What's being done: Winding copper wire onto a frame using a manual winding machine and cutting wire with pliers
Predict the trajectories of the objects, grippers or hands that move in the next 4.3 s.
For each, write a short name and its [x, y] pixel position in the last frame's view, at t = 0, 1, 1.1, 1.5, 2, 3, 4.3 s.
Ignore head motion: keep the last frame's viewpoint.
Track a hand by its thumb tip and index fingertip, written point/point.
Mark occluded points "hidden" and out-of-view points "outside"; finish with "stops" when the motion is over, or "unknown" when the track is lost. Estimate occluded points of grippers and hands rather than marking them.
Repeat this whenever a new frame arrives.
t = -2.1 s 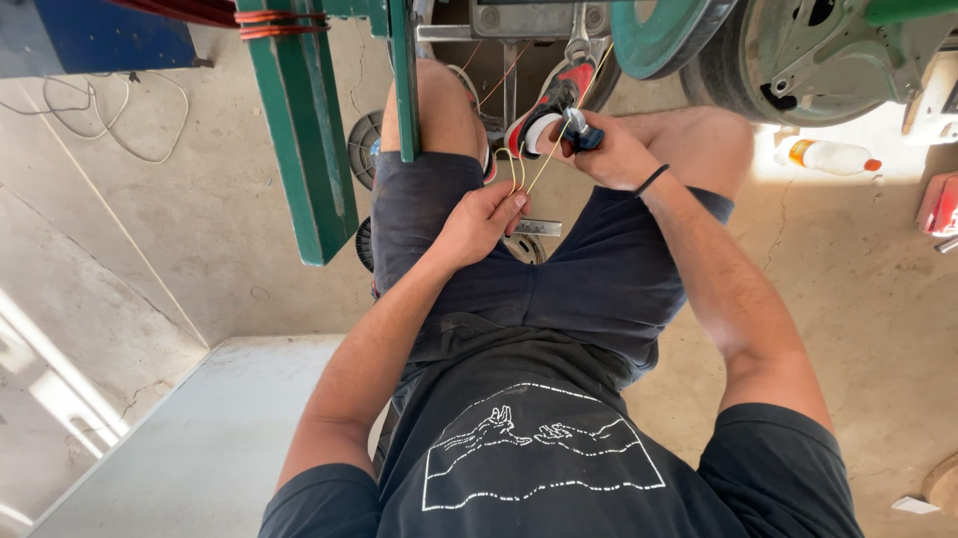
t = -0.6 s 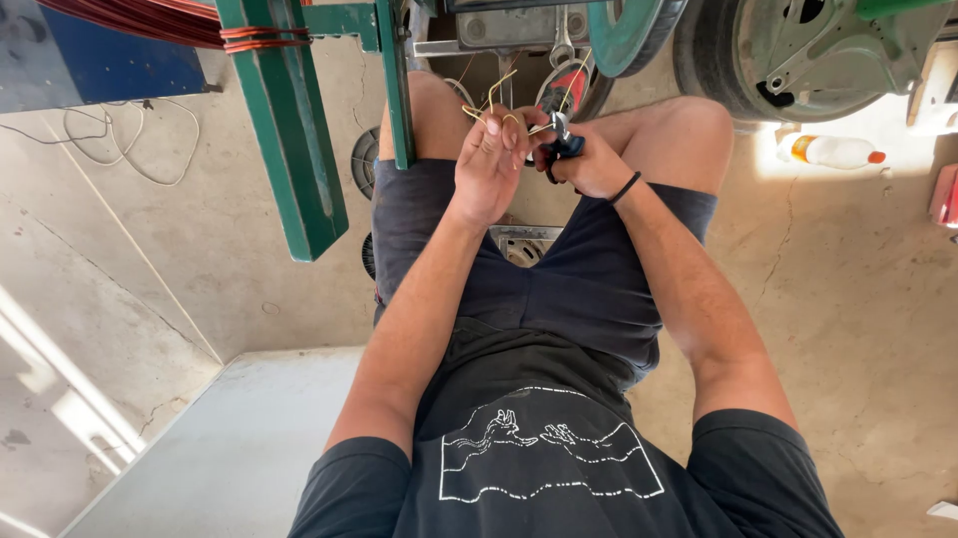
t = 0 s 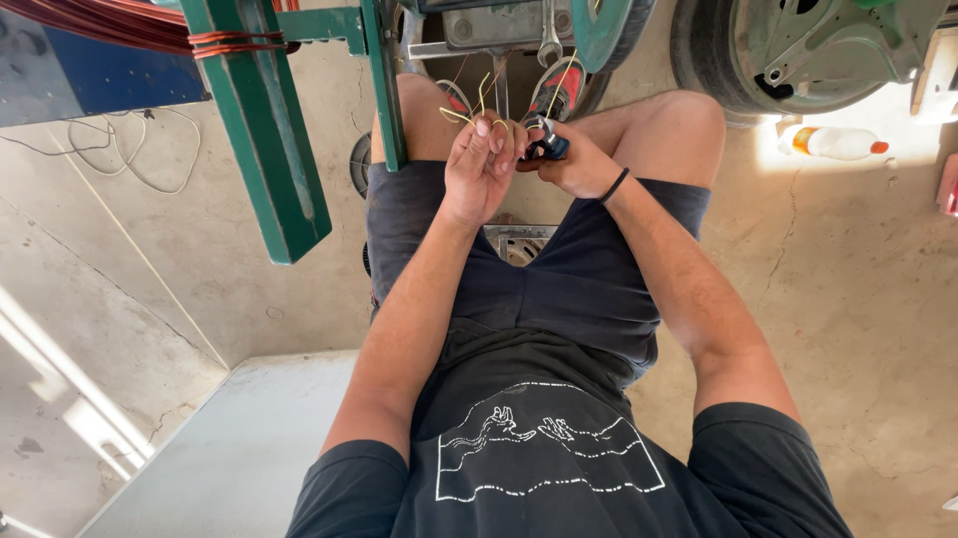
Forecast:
red and black cutting pliers: [548, 142] [547, 138] [551, 135] [704, 58] outside outside hidden
bunch of yellow tie wires: [479, 114] [479, 114] [481, 114] [489, 142] [531, 146] [547, 171] [608, 265]
left hand: [482, 123]/[498, 152] [482, 127]/[494, 156] [484, 127]/[496, 158] [497, 161]/[499, 190] [530, 171]/[524, 186] [542, 204]/[531, 207] [545, 246]/[551, 239]
right hand: [529, 167]/[516, 150] [540, 160]/[530, 149] [542, 155]/[531, 143] [659, 80]/[678, 32] outside [600, 184]/[622, 134] [633, 253]/[636, 244]

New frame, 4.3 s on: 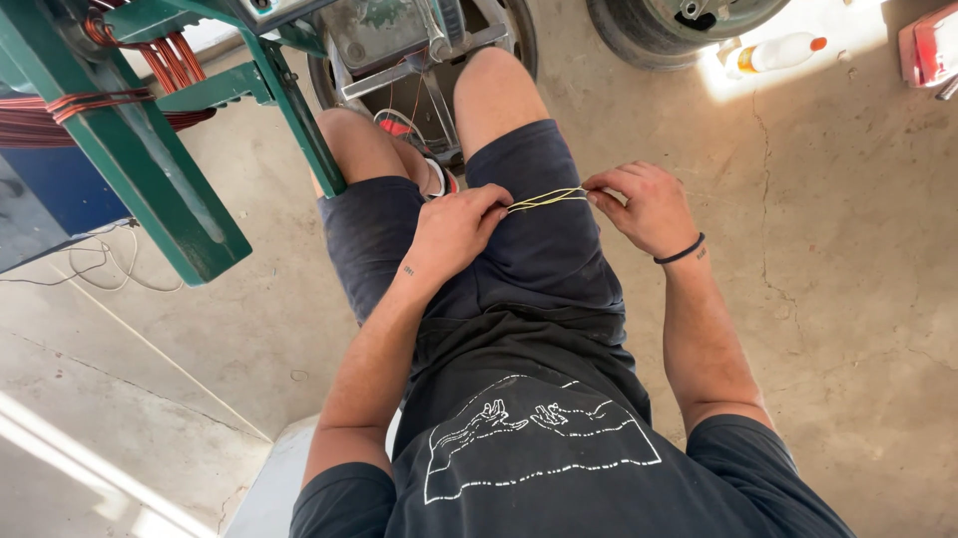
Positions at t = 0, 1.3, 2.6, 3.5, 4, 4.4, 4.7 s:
bunch of yellow tie wires: [545, 199] [523, 201] stops
short yellow tie wire: hidden [592, 147] hidden [463, 215] [423, 230] [422, 238] [418, 237]
left hand: [501, 212]/[506, 205] [484, 203]/[484, 196] [463, 232]/[466, 239] [450, 226]/[459, 227] [411, 238]/[420, 238] [414, 243]/[419, 237] [410, 237]/[404, 219]
right hand: [589, 195]/[589, 186] [606, 180]/[617, 174] [471, 213]/[478, 229] [476, 204]/[468, 193] [433, 230]/[433, 215] [425, 231]/[432, 226] [422, 231]/[433, 229]

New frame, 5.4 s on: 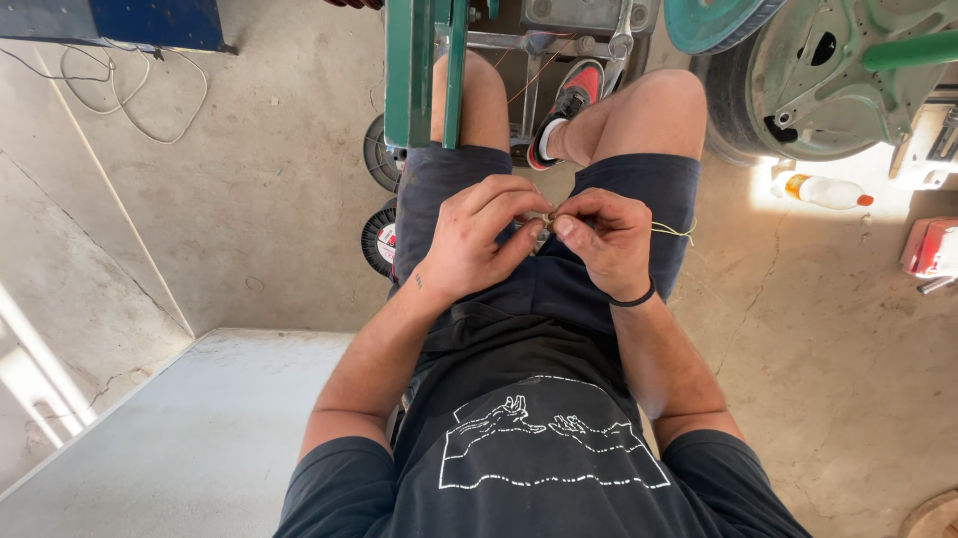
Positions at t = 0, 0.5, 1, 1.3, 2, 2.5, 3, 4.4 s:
short yellow tie wire: [545, 221] [545, 233] [385, 210] hidden hidden hidden hidden [416, 166]
short yellow tie wire: hidden [565, 211] [745, 153] [595, 208] [554, 366] [515, 518] stops
left hand: [540, 216]/[546, 206] [537, 232]/[540, 231] [358, 223]/[354, 207] [534, 243]/[539, 186] [364, 359]/[381, 391] [496, 271]/[500, 265] [487, 259]/[488, 257] [352, 152]/[405, 122]
right hand: [557, 215]/[557, 220] [583, 196]/[578, 200] [737, 159]/[734, 163] [607, 222]/[609, 215] [832, 421]/[821, 484] [549, 98]/[526, 113] [527, 93]/[476, 99] [460, 158]/[442, 116]

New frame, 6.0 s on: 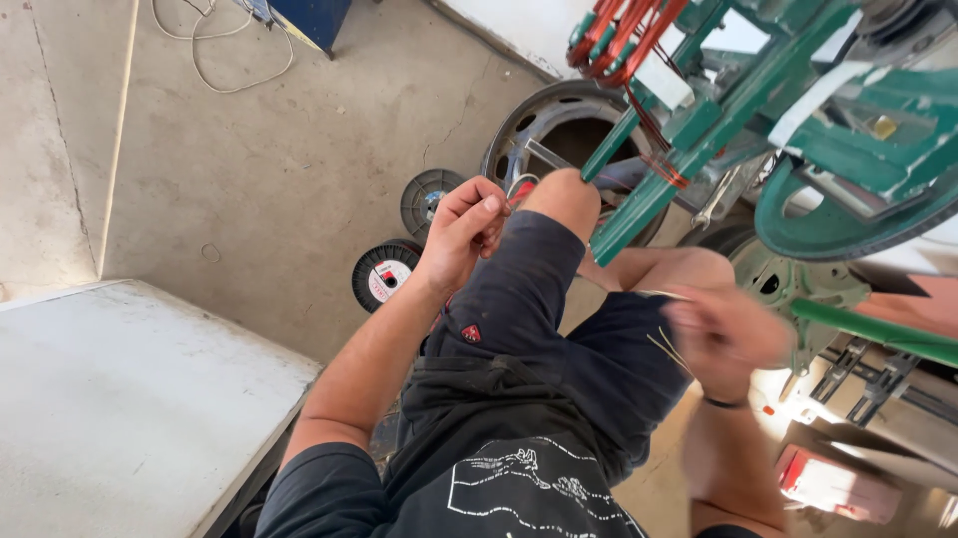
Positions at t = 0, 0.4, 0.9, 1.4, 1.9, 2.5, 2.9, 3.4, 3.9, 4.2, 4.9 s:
short yellow tie wire: [654, 294] outside [663, 15] [658, 14] [647, 25] [613, 9] outside outside outside [646, 5] outside
left hand: [498, 200]/[507, 212] [539, 120]/[541, 140] [520, 81]/[518, 102] [543, 53]/[542, 74] [596, 20]/[631, 19] outside/[574, 6] outside outside [652, 3]/outside [634, 4]/outside [623, 8]/outside
right hand: [695, 303]/[689, 291] outside outside outside/[704, 1] outside/[677, 7] outside outside [632, 25]/[648, 0] outside [660, 6]/outside outside

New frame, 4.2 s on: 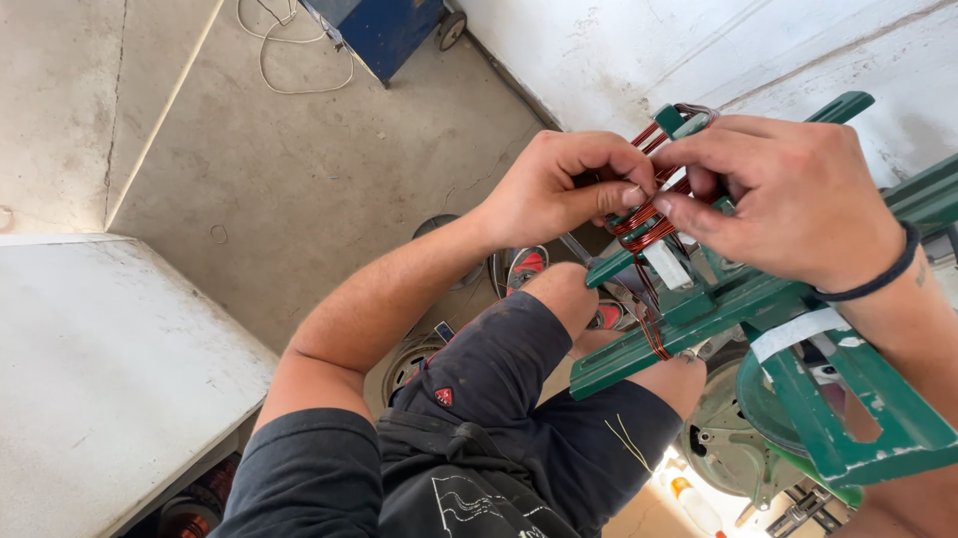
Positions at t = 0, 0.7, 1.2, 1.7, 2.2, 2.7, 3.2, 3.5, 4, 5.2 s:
short yellow tie wire: [656, 191] [657, 187] [658, 183] [666, 197] [662, 208] [660, 189] [657, 181] [672, 179] [641, 195] [641, 195]
green metal winding frame: [737, 299] [737, 299] [737, 299] [737, 299] [737, 299] [737, 299] [737, 299] [737, 299] [737, 299] [765, 296]
copper wire coil: [656, 187] [656, 187] [656, 187] [656, 187] [656, 187] [656, 187] [656, 187] [656, 187] [656, 187] [705, 216]
left hand: [643, 194]/[649, 188] [635, 189]/[649, 184] [635, 182]/[644, 182] [639, 174]/[633, 161] [667, 187]/[659, 184] [656, 195]/[644, 182] [643, 182]/[642, 184] [646, 186]/[645, 190] [615, 219]/[589, 232] outside
right hand: [669, 190]/[661, 159] [680, 179]/[661, 148] [677, 193]/[683, 188] [699, 215]/[700, 211] [670, 218]/[681, 194] [674, 190]/[678, 189] [675, 171]/[658, 143] [689, 184]/[688, 172] [731, 131]/[722, 135] [808, 449]/[736, 400]

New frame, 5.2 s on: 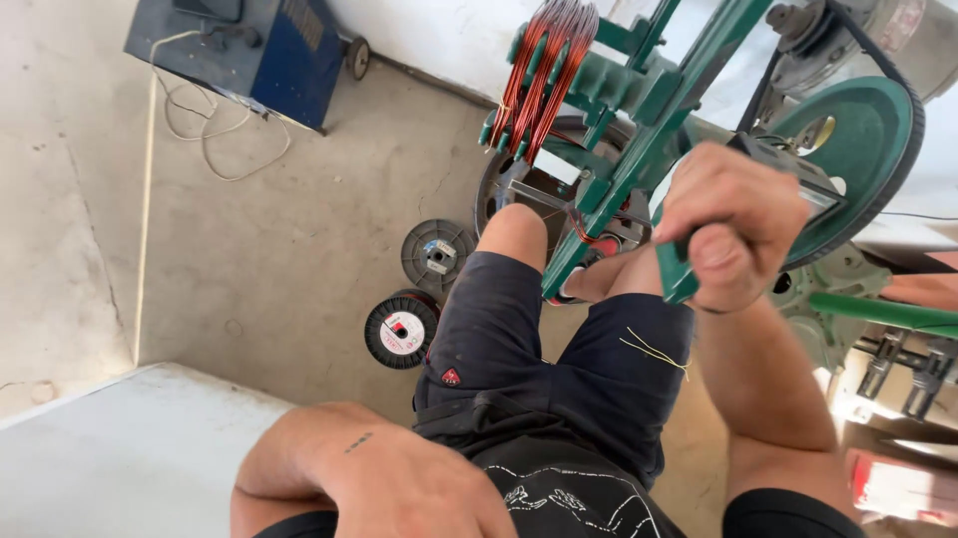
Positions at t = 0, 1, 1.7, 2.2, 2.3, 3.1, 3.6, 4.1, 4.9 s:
short yellow tie wire: hidden [515, 62] [487, 56] [500, 63] [490, 56] [509, 100] [520, 112] [507, 100] [493, 133]
green metal winding frame: [651, 134] [656, 133] [635, 151] [640, 146] [639, 143] [642, 141] [642, 143] stops
copper wire coil: [539, 78] [545, 77] [527, 95] [541, 82] [542, 82] [539, 82] [544, 77] [545, 78] [535, 81]
left hand: outside/[406, 525] [504, 52]/[508, 80] [475, 56]/[492, 78] [487, 56]/[502, 76] [481, 50]/[496, 69] [484, 104]/[475, 124] [504, 99]/[498, 116] [496, 100]/[495, 112] [518, 81]/[490, 112]
right hand: [710, 237]/[659, 234] [637, 277]/[733, 214] [637, 262]/[734, 217] [624, 278]/[705, 225] [622, 277]/[700, 228] [616, 278]/[703, 227] [614, 278]/[698, 229] [610, 277]/[672, 230] [614, 278]/[688, 236]

